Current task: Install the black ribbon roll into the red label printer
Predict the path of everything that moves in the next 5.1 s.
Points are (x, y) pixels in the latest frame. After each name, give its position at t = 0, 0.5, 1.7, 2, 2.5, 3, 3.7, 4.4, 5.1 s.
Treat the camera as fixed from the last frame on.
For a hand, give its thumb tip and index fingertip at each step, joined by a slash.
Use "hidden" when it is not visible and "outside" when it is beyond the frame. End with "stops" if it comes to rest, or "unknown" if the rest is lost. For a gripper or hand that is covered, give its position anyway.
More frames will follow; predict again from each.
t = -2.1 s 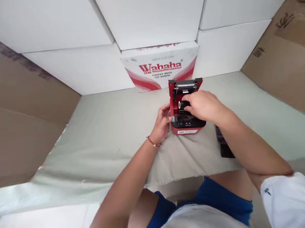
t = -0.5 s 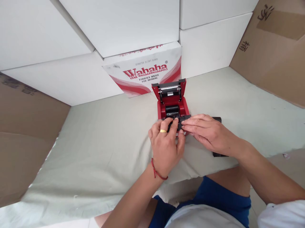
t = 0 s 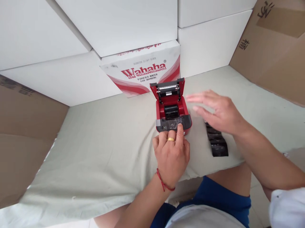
black ribbon roll: (171, 111) (171, 111) (171, 111) (171, 111) (171, 111) (175, 117) (197, 138) stops
black ribbon roll: (216, 138) (216, 138) (216, 138) (216, 138) (216, 138) (216, 138) (212, 129) (189, 119) (173, 112)
left hand: (181, 137)/(181, 124) (180, 141)/(183, 127) (151, 126)/(148, 117) (158, 120)/(145, 100) (160, 121)/(152, 104) (160, 121)/(157, 106) stops
right hand: (193, 108)/(182, 104) (178, 96)/(168, 92) (189, 132)/(178, 128) (190, 136)/(180, 131) (180, 117)/(177, 121) (173, 112)/(173, 112) (207, 114)/(203, 112) unknown

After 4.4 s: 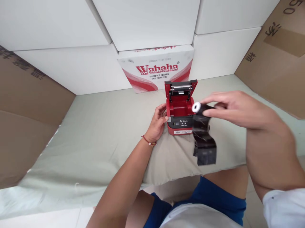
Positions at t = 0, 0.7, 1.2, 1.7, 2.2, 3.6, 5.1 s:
black ribbon roll: (198, 119) (181, 111) (180, 110) (180, 110) (180, 110) hidden hidden
left hand: (169, 117)/(167, 105) (169, 117)/(167, 105) (168, 117)/(166, 108) (178, 125)/(169, 108) (177, 125)/(165, 106) unknown

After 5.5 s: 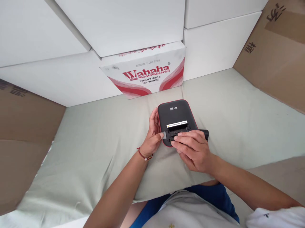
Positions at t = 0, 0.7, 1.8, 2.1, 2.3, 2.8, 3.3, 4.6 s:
black ribbon roll: (204, 134) (204, 134) (204, 134) (202, 142) (213, 145) (176, 117) stops
black ribbon roll: hidden (173, 124) (220, 141) (221, 162) stops
left hand: (166, 133)/(158, 108) (165, 134)/(155, 108) (164, 133)/(160, 109) (164, 133)/(160, 109) (164, 132)/(161, 109) (165, 133)/(161, 109) (165, 132)/(161, 108) (188, 151)/(191, 136)
right hand: (182, 148)/(170, 145) (177, 117)/(176, 118) (219, 128)/(216, 125) (205, 137)/(200, 133) (215, 147)/(206, 139) (182, 116)/(177, 112) (180, 123)/(174, 119) (199, 101)/(192, 91)

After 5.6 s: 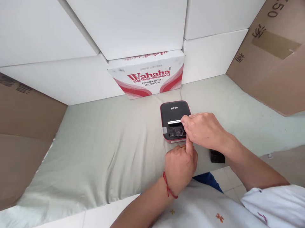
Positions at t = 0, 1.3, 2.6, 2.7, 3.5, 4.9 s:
black ribbon roll: (217, 156) (217, 156) (215, 134) (216, 134) (198, 124) (174, 118)
left hand: (188, 149)/(189, 136) (167, 128)/(159, 107) (166, 128)/(162, 108) (166, 128)/(162, 108) (166, 127)/(162, 109) (161, 129)/(159, 120)
right hand: (188, 124)/(187, 126) (180, 116)/(177, 117) (214, 127)/(210, 124) (213, 130)/(209, 127) (196, 123)/(189, 120) (183, 139)/(172, 134)

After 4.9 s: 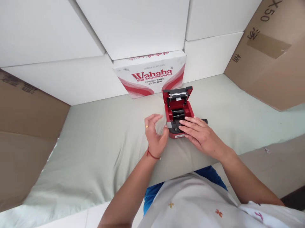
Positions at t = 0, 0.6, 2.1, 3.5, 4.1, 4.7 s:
black ribbon roll: (178, 114) (178, 114) hidden (177, 115) (178, 117) (218, 114)
left hand: (166, 125)/(164, 116) (176, 137)/(183, 132) (176, 134)/(180, 132) (169, 123)/(164, 111) stops
right hand: (187, 134)/(176, 129) (186, 134)/(176, 129) (190, 120)/(181, 121) (181, 109)/(177, 110) (180, 113)/(178, 113) (214, 111)/(214, 113)

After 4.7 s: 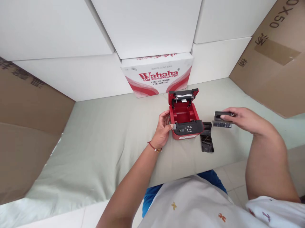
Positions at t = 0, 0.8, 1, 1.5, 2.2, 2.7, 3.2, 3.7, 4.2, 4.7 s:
black ribbon roll: (207, 134) (218, 124) (188, 119) (184, 119) (186, 115) (186, 115) (186, 115) hidden hidden hidden
black ribbon roll: (223, 118) (228, 141) stops
left hand: (174, 124)/(169, 112) (173, 124)/(168, 112) (174, 124)/(168, 112) (174, 124)/(169, 112) (186, 136)/(192, 130) (189, 139)/(192, 131) (190, 143)/(194, 132) (190, 145)/(195, 134) (174, 122)/(167, 108) (177, 126)/(166, 103)
right hand: (219, 115)/(218, 116) (215, 126)/(208, 120) (190, 119)/(186, 114) (185, 112)/(181, 107) (199, 132)/(192, 128) (196, 97)/(191, 85) (193, 109)/(184, 107) (194, 126)/(188, 122) (200, 134)/(183, 132) (203, 136)/(189, 135)

